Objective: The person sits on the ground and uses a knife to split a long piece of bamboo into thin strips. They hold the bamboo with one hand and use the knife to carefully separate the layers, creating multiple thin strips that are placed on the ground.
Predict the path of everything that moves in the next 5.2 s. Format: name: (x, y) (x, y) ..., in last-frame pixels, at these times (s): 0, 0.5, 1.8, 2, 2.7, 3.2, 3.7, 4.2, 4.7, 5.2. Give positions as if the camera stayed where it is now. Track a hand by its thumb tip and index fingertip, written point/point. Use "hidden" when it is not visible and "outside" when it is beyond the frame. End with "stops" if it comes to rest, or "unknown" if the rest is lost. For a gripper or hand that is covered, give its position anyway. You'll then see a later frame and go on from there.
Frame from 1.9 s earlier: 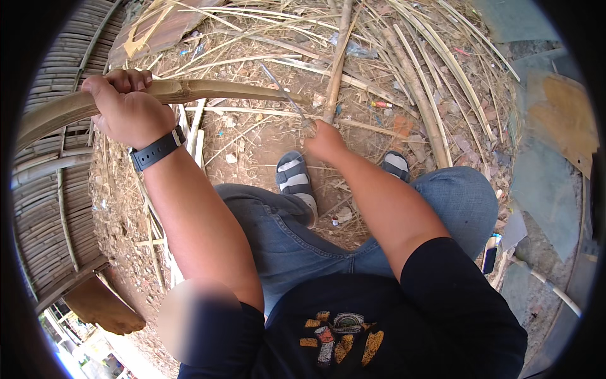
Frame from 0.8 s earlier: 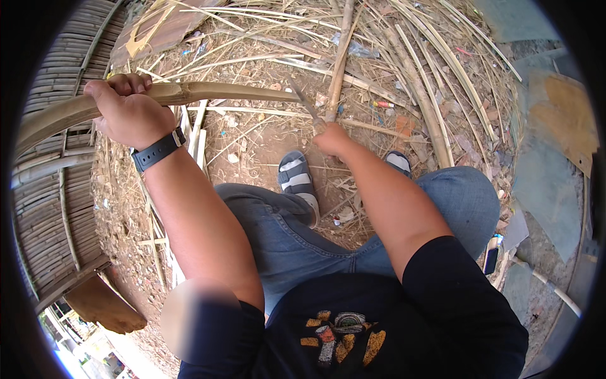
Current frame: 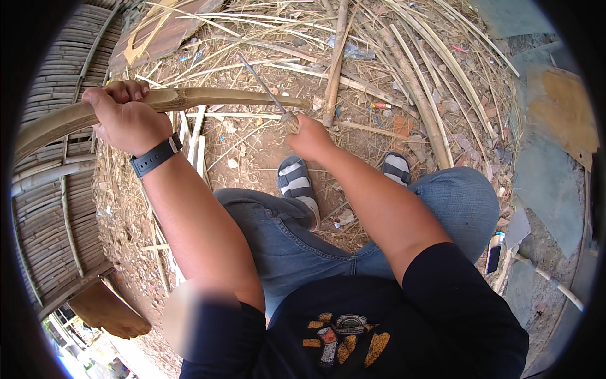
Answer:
knife with wooden handle: (273, 97) (277, 99) (248, 99) (302, 115) (285, 107) (272, 97) (277, 103) (291, 112) (281, 106) (287, 109)
left hand: (89, 87)/(114, 97) (90, 86)/(115, 94) (91, 88)/(114, 98) (89, 88)/(113, 98) (89, 88)/(114, 96) (90, 89)/(114, 98) (90, 92)/(111, 101) (87, 104)/(97, 107) (88, 106)/(97, 111) (89, 100)/(96, 105)
right hand: (293, 137)/(300, 127) (295, 138)/(303, 127) (277, 146)/(286, 133) (305, 151)/(313, 141) (296, 150)/(306, 140) (289, 143)/(298, 132) (289, 145)/(298, 134) (300, 153)/(310, 143) (291, 152)/(300, 142) (294, 152)/(302, 143)

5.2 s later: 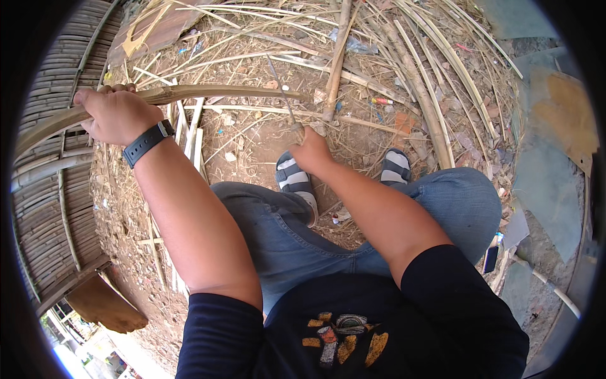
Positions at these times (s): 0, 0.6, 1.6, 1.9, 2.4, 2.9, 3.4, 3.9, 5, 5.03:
long split bamboo piece: (165, 95) (162, 87) (109, 4) hidden hidden (92, 28) (95, 21) (102, 38) (98, 66) (99, 67)
knife with wooden handle: (286, 102) (290, 73) outside outside (220, 39) (254, 73) (265, 76) (260, 79) (247, 98) (246, 97)
left hand: (83, 94)/(90, 99) (65, 136)/(111, 76) unknown
right hand: (292, 147)/(301, 137) (286, 120)/(294, 116) (237, 71)/(257, 52) (238, 80)/(260, 59) (253, 143)/(280, 112) (278, 145)/(291, 119) (279, 153)/(289, 129) (273, 158)/(286, 134) (270, 165)/(281, 137) (269, 165)/(281, 135)

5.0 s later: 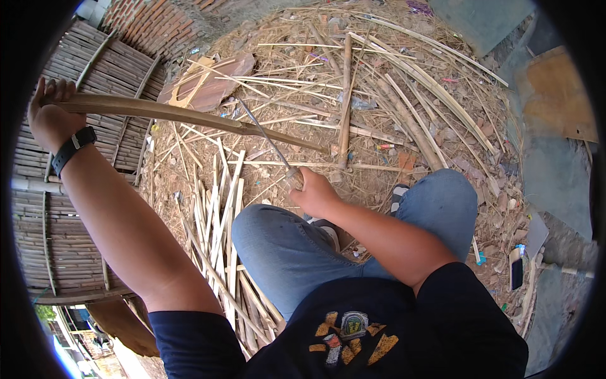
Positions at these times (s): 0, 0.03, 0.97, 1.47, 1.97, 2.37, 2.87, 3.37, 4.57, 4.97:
long split bamboo piece: (178, 114) (178, 115) (168, 127) (161, 125) (150, 123) (117, 110) (120, 94) outside (414, 27) (418, 47)
knife with wooden handle: (274, 148) (273, 147) (243, 141) (276, 142) (264, 133) (263, 122) (264, 94) (366, 25) (459, 40) (467, 52)
right hand: (291, 192)/(299, 175) (290, 192)/(298, 173) (282, 186)/(287, 169) (296, 184)/(302, 169) (287, 179)/(294, 161) (297, 170)/(301, 148) (291, 150)/(299, 132) (341, 94)/(350, 73) (401, 64)/(417, 69) (412, 63)/(425, 73)

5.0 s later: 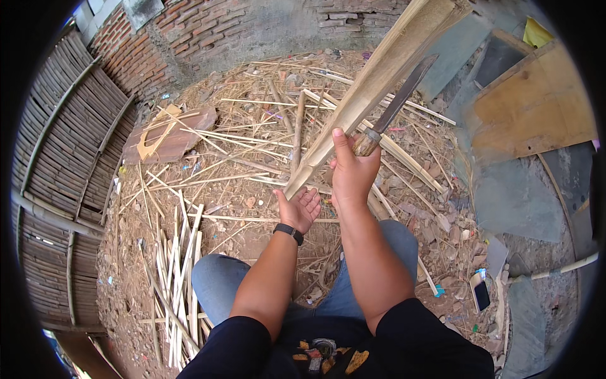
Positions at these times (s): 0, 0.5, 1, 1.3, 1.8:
long split bamboo piece: (354, 109) (295, 138) (207, 146) (165, 185) (163, 190)
knife with wooden handle: (391, 111) (369, 153) (342, 173) (333, 181) (245, 179)
left hand: (273, 188)/(308, 189) (196, 166)/(219, 152) (103, 147)/(128, 139) (108, 172)/(129, 175) (144, 172)/(158, 181)
right hand: (338, 131)/(352, 137) (363, 131)/(362, 135) (332, 161)/(321, 175) (317, 179)/(313, 187) (245, 215)/(255, 213)

